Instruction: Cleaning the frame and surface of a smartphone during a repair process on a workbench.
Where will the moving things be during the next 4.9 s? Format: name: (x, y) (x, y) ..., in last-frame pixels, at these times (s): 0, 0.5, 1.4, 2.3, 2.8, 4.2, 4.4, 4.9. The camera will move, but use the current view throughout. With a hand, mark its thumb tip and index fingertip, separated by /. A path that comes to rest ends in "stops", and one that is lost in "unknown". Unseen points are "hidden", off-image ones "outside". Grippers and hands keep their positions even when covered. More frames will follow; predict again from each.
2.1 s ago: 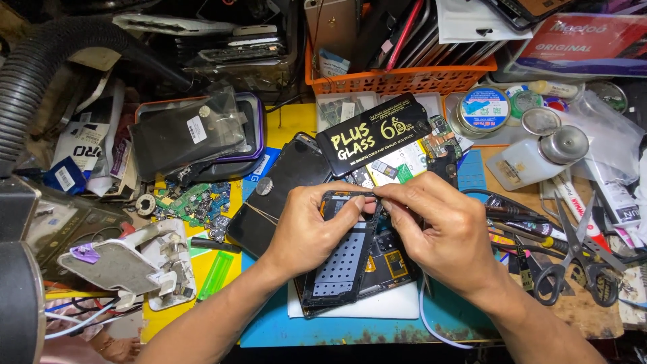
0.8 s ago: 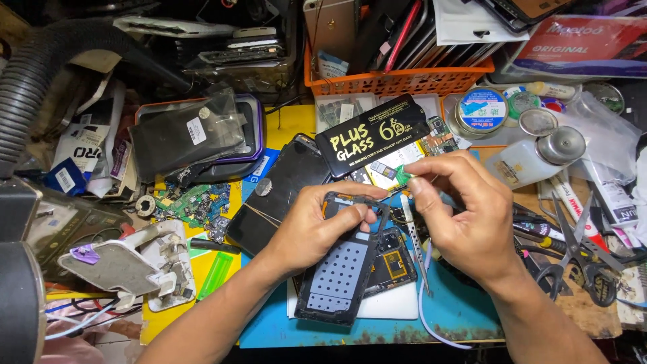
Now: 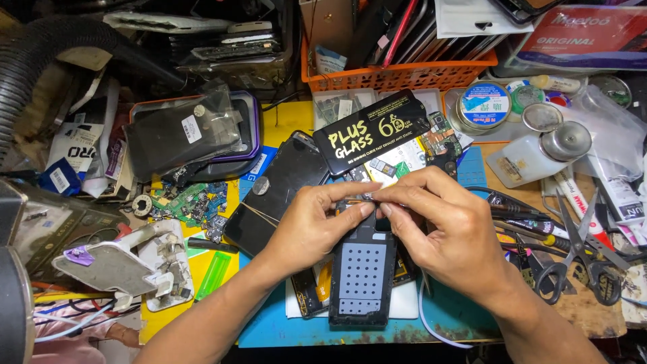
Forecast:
black phone back frame with dotted gray panel: (363, 263) (369, 254) (345, 260) (341, 264) (333, 266) (345, 257) (346, 254) (342, 249)
left hand: (370, 208)/(380, 192) (362, 198)/(369, 197) (367, 209)/(370, 224) (366, 212)/(360, 234) (363, 207)/(346, 227) (359, 199)/(372, 196) stops
right hand: (388, 203)/(377, 195) (402, 189)/(394, 180) (390, 205)/(373, 197) (378, 210)/(371, 202) (383, 203)/(371, 198) (458, 155)/(458, 165) (455, 156)/(459, 160) (393, 205)/(384, 192)

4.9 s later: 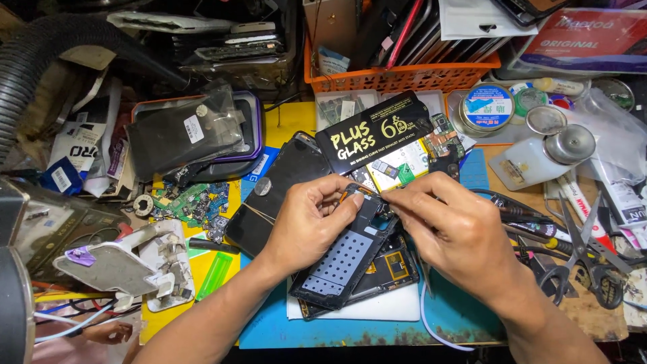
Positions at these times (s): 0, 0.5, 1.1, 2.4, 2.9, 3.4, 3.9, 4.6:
black phone back frame with dotted gray panel: (344, 249) (342, 254) (343, 249) (341, 253) (341, 252) (341, 252) (340, 250) (336, 261)
left hand: (361, 197)/(370, 197) (362, 200)/(372, 204) (361, 196)/(370, 198) (361, 200)/(363, 214) (361, 198)/(370, 201) (362, 197)/(372, 197) (357, 197)/(367, 203) (364, 202)/(375, 204)
right hand: (395, 205)/(386, 192) (388, 204)/(377, 191) (391, 201)/(374, 188) (388, 204)/(377, 194) (383, 199)/(372, 189) (387, 198)/(376, 189) (389, 200)/(372, 190) (389, 204)/(376, 197)

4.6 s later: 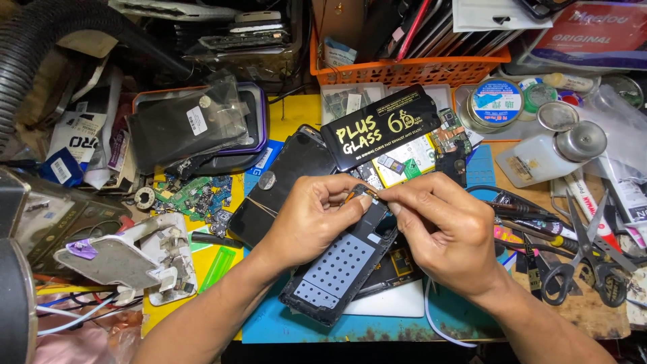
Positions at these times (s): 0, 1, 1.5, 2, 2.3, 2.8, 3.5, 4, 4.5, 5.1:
black phone back frame with dotted gray panel: (342, 258) (341, 260) (341, 259) (342, 257) (348, 258) (354, 251) (352, 253) (353, 262) (357, 262) (360, 245)
left hand: (370, 198)/(381, 200) (370, 202)/(380, 204) (370, 200)/(382, 201) (367, 197)/(378, 203) (374, 203)/(382, 185) (373, 203)/(377, 186) (376, 213)/(378, 201) (378, 215)/(384, 206) (381, 208)/(382, 200) (369, 193)/(375, 198)
right hand: (397, 200)/(384, 193) (394, 202)/(383, 195) (396, 202)/(385, 195) (394, 203)/(380, 194) (398, 200)/(388, 189) (391, 204)/(391, 190) (389, 207)/(395, 211) (390, 211)/(393, 213) (408, 205)/(411, 203) (386, 212)/(390, 212)

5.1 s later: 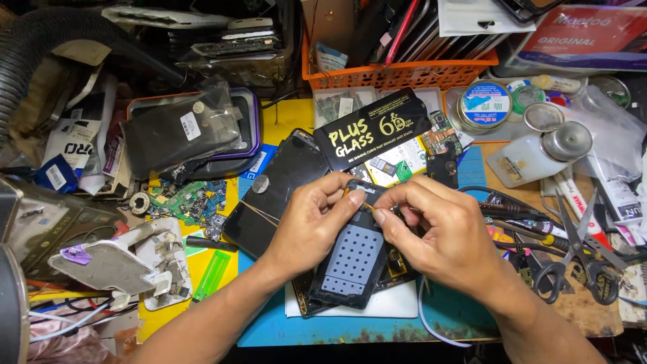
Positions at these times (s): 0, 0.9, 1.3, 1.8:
left hand: (362, 195)/(368, 200) (365, 198)/(375, 188) stops
right hand: (379, 213)/(383, 213) (421, 194)/(420, 159) (392, 205)/(379, 176) (394, 206)/(373, 180)

